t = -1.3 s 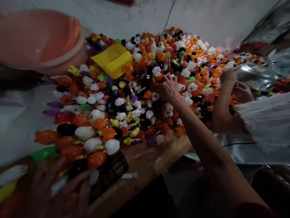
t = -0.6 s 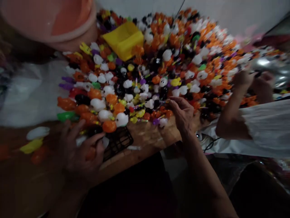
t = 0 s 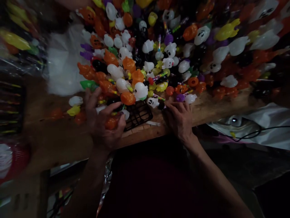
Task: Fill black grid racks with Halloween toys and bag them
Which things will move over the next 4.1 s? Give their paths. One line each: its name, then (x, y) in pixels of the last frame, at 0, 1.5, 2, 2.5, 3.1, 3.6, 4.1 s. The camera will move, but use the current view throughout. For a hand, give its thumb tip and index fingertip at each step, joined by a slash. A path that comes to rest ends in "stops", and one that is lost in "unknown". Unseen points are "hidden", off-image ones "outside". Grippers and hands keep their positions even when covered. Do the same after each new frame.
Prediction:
white ghost toy with orange collar: hidden hidden hidden outside (156, 115) (152, 107) (152, 107)
black toy with red collar: hidden hidden hidden hidden (147, 91) (148, 82) (161, 88)
left hand: (123, 113)/(123, 102) (117, 123)/(108, 105) unknown
right hand: (165, 109)/(164, 106) (121, 121)/(118, 116) (186, 79)/(178, 82) (240, 3)/(245, 21) (161, 118)/(163, 115) (168, 86)/(162, 79) (173, 93)/(170, 91)

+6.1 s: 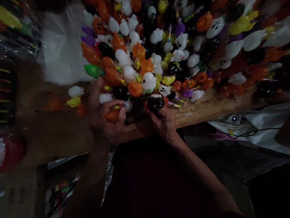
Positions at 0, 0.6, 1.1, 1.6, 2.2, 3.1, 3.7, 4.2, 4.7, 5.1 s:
black toy with red collar: (155, 105) (141, 103) (134, 106) (138, 103) (134, 105) (131, 109) stops
right hand: (150, 110)/(147, 114) (135, 109)/(133, 110) (136, 112)/(132, 109) (133, 110)/(131, 108) (132, 112)/(130, 107) (179, 100)/(176, 97) (213, 111)/(221, 99) (166, 86)/(175, 71) (217, 75)/(213, 69) (189, 10)/(185, 15)

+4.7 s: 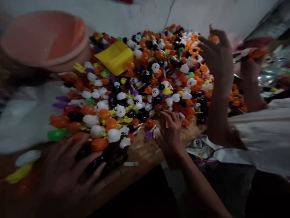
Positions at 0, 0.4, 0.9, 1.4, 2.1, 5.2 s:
white ghost toy with purple collar: hidden (134, 83) (137, 108) (136, 147) (115, 150) (102, 154)
white ghost toy with black collar: (155, 68) (155, 68) (155, 68) hidden hidden (139, 82)
left hand: (94, 163)/(97, 154) (97, 160)/(98, 153) (95, 159)/(95, 154) (97, 164)/(93, 154) (89, 164)/(89, 155) (97, 159)/(98, 154)
right hand: (160, 118)/(157, 114) (135, 85)/(134, 85) (147, 96)/(148, 92) (144, 154)/(143, 148) (120, 162)/(120, 157) (139, 87)/(139, 77)

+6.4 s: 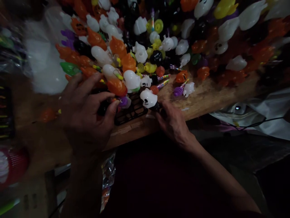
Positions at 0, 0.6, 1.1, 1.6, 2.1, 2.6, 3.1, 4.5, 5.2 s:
white ghost toy with black collar: (150, 100) (139, 95) (128, 109) (126, 102) (125, 102) (128, 101) (125, 102) stops
white ghost toy with black collar: hidden hidden hidden hidden hidden hidden hidden (209, 6) (216, 1)
left hand: (117, 103)/(114, 95) (116, 105)/(114, 97) (115, 93)/(114, 93) (108, 99)/(104, 86) (131, 101)/(119, 65) (140, 97)/(134, 56) (165, 117)/(176, 95) (164, 94)/(171, 87) (171, 95)/(178, 90)
right hand: (157, 113)/(154, 110) (132, 103)/(130, 105) (136, 107)/(133, 110) (133, 105)/(132, 106) (132, 107)/(130, 109) (132, 107)/(130, 107) (187, 65)/(179, 66) (205, 20)/(199, 28) outside

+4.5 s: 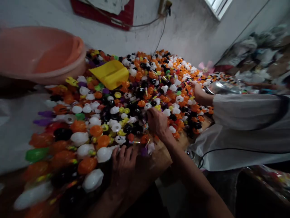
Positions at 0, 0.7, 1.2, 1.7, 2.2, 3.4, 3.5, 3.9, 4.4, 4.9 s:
white ghost toy with orange collar: hidden hidden (135, 174) (140, 190) outside (130, 195) (136, 178) (107, 169) (98, 165) (105, 167)
white ghost toy with black collar: (148, 107) (149, 107) (147, 153) (143, 172) (127, 156) (123, 159) stops
left hand: (131, 155)/(136, 148) (136, 157)/(140, 152) (150, 165)/(139, 147) (151, 184)/(145, 161) (128, 195)/(134, 184) (126, 194)/(129, 185) (126, 211)/(122, 189) (87, 167)/(97, 152) (96, 171)/(108, 154) (107, 171)/(107, 162)
right hand: (147, 112)/(146, 114) (157, 98)/(156, 95) (156, 158)/(154, 154) (146, 178)/(141, 176) (130, 168)/(131, 160) (139, 183)/(136, 183) (142, 169)/(139, 165) (106, 172)/(102, 165) (99, 172)/(99, 169) (135, 146)/(129, 141)

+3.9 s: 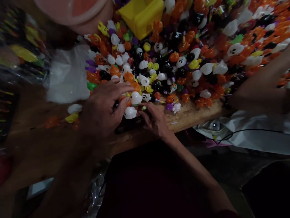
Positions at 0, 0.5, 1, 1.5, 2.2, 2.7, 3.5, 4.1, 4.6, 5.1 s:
white ghost toy with orange collar: (140, 110) (133, 108) (138, 110) stops
orange toy with purple stick: hidden hidden hidden (205, 36) (167, 107) (159, 106) stops
orange pumpkin toy: (174, 57) (174, 57) (174, 57) (174, 57) (174, 57) (174, 57) (178, 58) (176, 48) (169, 90) (147, 121)
left hand: (128, 96)/(135, 89) (133, 108)/(142, 98) (140, 112)/(140, 106) (136, 114)/(135, 107) (138, 106)/(135, 104) (136, 108)/(136, 104) (142, 106)/(142, 100) (139, 110)/(141, 102) (139, 107)/(139, 101) (136, 96)/(137, 99)
right hand: (140, 112)/(137, 107) (134, 113)/(133, 112) (164, 100)/(158, 95) (201, 39)/(196, 44) (174, 110)/(176, 110) (174, 100)/(171, 102) (179, 58)/(176, 60) (173, 49)/(175, 43) (169, 88)/(166, 90) (149, 125)/(147, 118)

